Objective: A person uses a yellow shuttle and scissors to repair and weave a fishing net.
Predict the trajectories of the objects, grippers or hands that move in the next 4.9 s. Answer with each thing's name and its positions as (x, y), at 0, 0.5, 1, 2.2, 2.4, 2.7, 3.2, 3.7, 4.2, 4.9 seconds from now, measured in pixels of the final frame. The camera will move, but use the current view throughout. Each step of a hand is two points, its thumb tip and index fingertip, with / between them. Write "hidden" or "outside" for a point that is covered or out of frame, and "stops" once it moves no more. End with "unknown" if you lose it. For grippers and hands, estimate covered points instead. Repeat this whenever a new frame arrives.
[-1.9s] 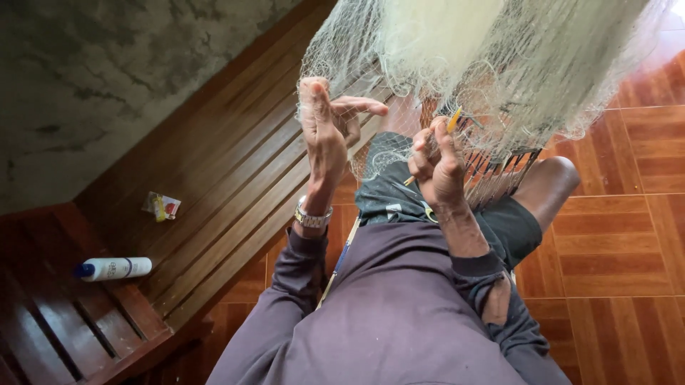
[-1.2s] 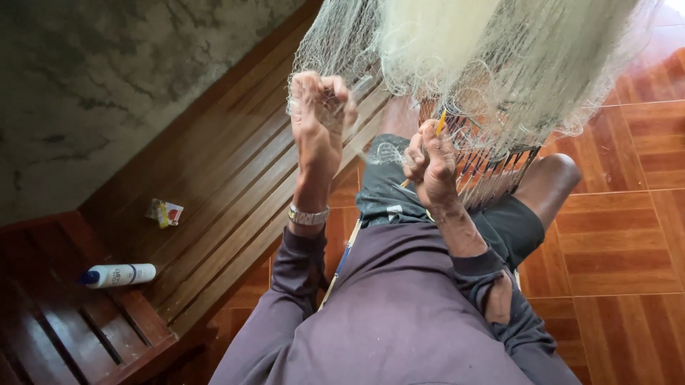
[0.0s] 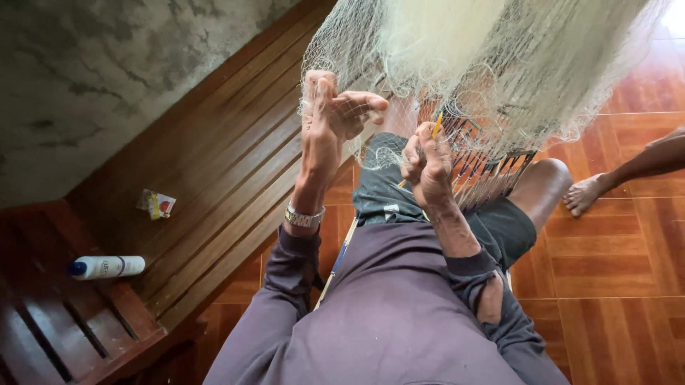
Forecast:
yellow netting shuttle: (432, 137) (433, 136) (433, 134) (427, 121) (439, 126) (444, 162) (407, 210) (414, 204) stops
yellow-handled scissors: (425, 208) (425, 208) (425, 208) (425, 208) (425, 208) (425, 208) (425, 208) (424, 207) (422, 205) (447, 208)
white fishing net: (474, 60) (473, 63) (470, 66) (461, 59) (451, 71) (458, 83) (467, 84) (451, 56) (450, 61) (454, 57)
left hand: (315, 81)/(373, 101) (333, 86)/(344, 94) (331, 82)/(350, 90) (331, 80)/(361, 95) (321, 77)/(333, 86) (325, 74)/(354, 96) (329, 71)/(339, 78) (320, 71)/(355, 94) (317, 71)/(344, 89) (312, 74)/(346, 92)
right hand: (427, 129)/(418, 131) (426, 128)/(421, 136) (426, 125)/(421, 135) (422, 115)/(415, 122) (427, 119)/(423, 116) (427, 171)/(435, 159) (415, 225)/(399, 212) (434, 216)/(429, 201) (434, 215)/(425, 202) (452, 217)/(451, 196)

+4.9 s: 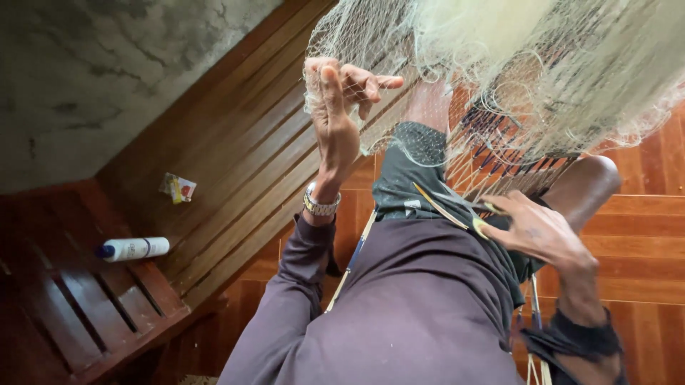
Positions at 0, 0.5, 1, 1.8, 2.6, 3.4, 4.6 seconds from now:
yellow-handled scissors: (473, 210) (491, 226) (462, 157) (448, 136) (435, 150) (425, 153) (449, 191)
white fishing net: (499, 58) (498, 61) (515, 59) (511, 62) (504, 66) (509, 63) (489, 59)
left hand: (328, 75)/(367, 94) (331, 75)/(365, 92) (338, 79)/(373, 99) (339, 81)/(374, 96) (337, 80)/(377, 99) (348, 86)/(377, 95) (314, 64)/(344, 81)
right hand: (478, 223)/(478, 198) (501, 244)/(470, 212) (485, 192)/(427, 190) (462, 162)/(414, 165) (456, 183)/(409, 182) (444, 172)/(401, 169) (456, 199)/(461, 189)

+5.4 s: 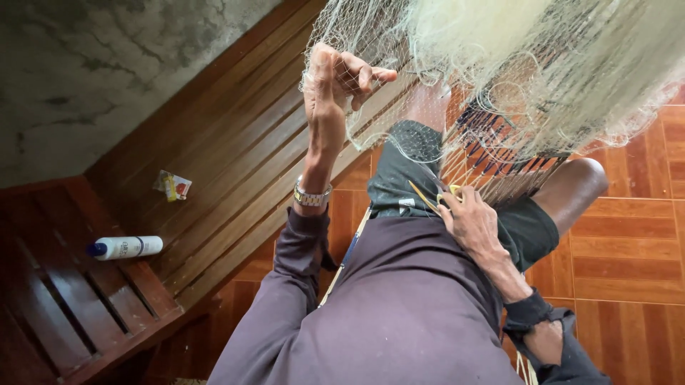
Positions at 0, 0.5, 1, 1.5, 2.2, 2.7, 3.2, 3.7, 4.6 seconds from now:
yellow netting shuttle: (429, 203) (429, 203) (424, 202) (469, 152) (433, 52) (440, 55) (424, 73) (418, 73) (424, 49)
white fishing net: (495, 56) (501, 42) (493, 47) (480, 53) (483, 24) (479, 21) (470, 32) (467, 29) (437, 63)
left hand: (325, 58)/(352, 77) (325, 62)/(358, 85) (328, 60)/(348, 72) (322, 58)/(351, 77) (319, 64)/(359, 85) (316, 60)/(336, 77) (315, 64)/(334, 77) (311, 63)/(336, 78) (333, 63)/(356, 79)
right hand: (440, 207)/(445, 197) (441, 206)/(449, 201) (426, 209)/(425, 205) (469, 168)/(464, 165) (462, 61)/(452, 45) (475, 74)/(454, 56) (454, 84)/(442, 72) (454, 80)/(439, 71) (463, 52)/(431, 47)

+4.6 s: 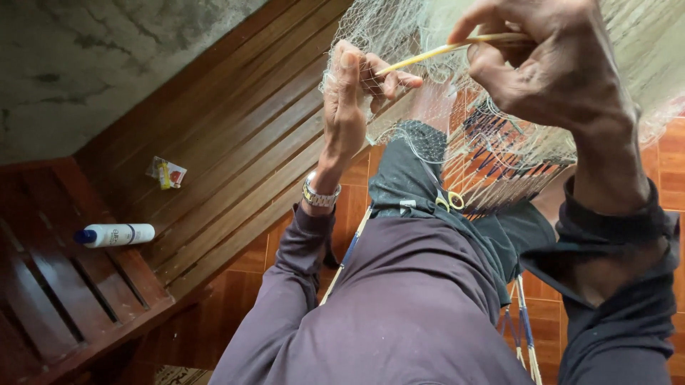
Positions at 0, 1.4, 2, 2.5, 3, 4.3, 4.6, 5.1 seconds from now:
yellow netting shuttle: (449, 48) hidden (377, 8) (363, 63) (368, 82) (303, 57) (309, 81) (348, 70)
white fishing net: (460, 64) (632, 71) (569, 27) (563, 63) (555, 69) (542, 72) (559, 73) (574, 76)
left hand: (351, 57)/(373, 75) (437, 62)/(424, 50) (364, 25)/(375, 17) (357, 85)/(375, 81) (418, 78)/(424, 83) (325, 33)/(337, 39) (314, 57)/(337, 86) (392, 58)/(387, 44)
right hand: (488, 53)/(456, 46) (445, 52)/(437, 61) (507, 51)/(489, 55) (423, 104)/(412, 97) (415, 111)/(407, 89) (475, 90)/(468, 95) (463, 119)/(468, 118) (441, 114)/(439, 112)

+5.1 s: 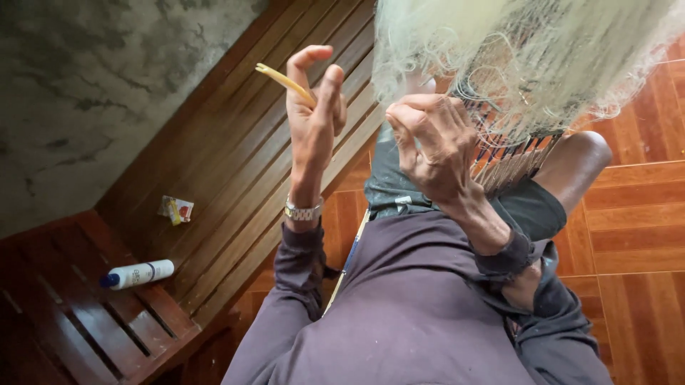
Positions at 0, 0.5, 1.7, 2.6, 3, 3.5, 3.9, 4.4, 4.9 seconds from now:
yellow netting shuttle: (299, 90) (316, 125) (301, 149) (308, 154) (330, 168) (309, 159) (313, 154) (299, 142) (294, 144)
white fishing net: (508, 53) (515, 53) (487, 58) (475, 65) (469, 66) (469, 64) (477, 62) (480, 61) (483, 67)
left hand: (336, 71)/(331, 58) (369, 110)/(383, 99) (341, 117)/(345, 113) (343, 118)/(344, 119) (354, 122)/(352, 123) (343, 125)/(354, 121) (351, 124)/(360, 118) (349, 122)/(356, 134) (332, 118)/(346, 126)
right hand: (392, 114)/(390, 112) (383, 123)/(378, 127) (346, 106)/(346, 103) (350, 112)/(347, 108) (363, 115)/(365, 108) (358, 99)/(351, 105) (364, 105)/(358, 109) (368, 123)/(363, 126) (379, 110)/(381, 109)

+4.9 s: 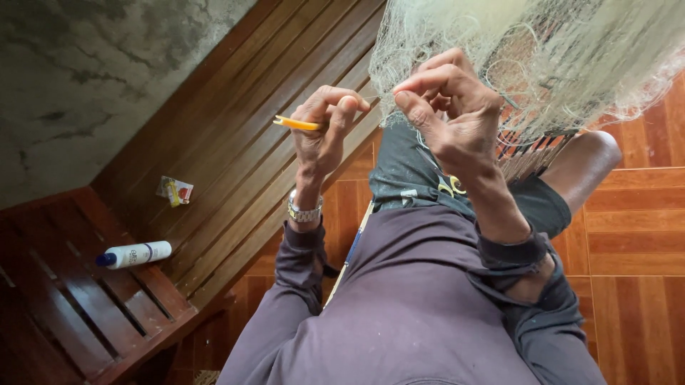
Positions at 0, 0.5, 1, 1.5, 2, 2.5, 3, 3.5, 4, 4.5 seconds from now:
yellow netting shuttle: (306, 126) (313, 144) (284, 152) (323, 87) (322, 90) (298, 89) (294, 95) (289, 97) (279, 112) (295, 133)
yellow-handled scissors: (447, 182) (447, 182) (447, 182) (447, 182) (447, 182) (443, 177) (440, 175) (440, 178) (442, 188) (428, 162)
white fishing net: (516, 53) (543, 47) (538, 44) (550, 36) (541, 40) (510, 37) (502, 46) (502, 62) (480, 46) (496, 35)
left hand: (349, 100)/(362, 110) (348, 120)/(344, 151) (292, 117)/(307, 137) (377, 70)/(375, 35) (387, 70)/(385, 64) (357, 64)/(363, 67) (347, 65)/(349, 67) (344, 60)/(347, 58) (329, 67)/(329, 63) (348, 75)/(339, 69)
right hand: (400, 94)/(402, 93) (405, 71)/(406, 71) (405, 54)/(409, 54) (414, 49)/(415, 50) (404, 61)/(406, 60) (427, 123)/(426, 131) (437, 198)/(439, 185) (441, 190)/(448, 180) (441, 187)/(439, 179) (427, 180)/(441, 143)

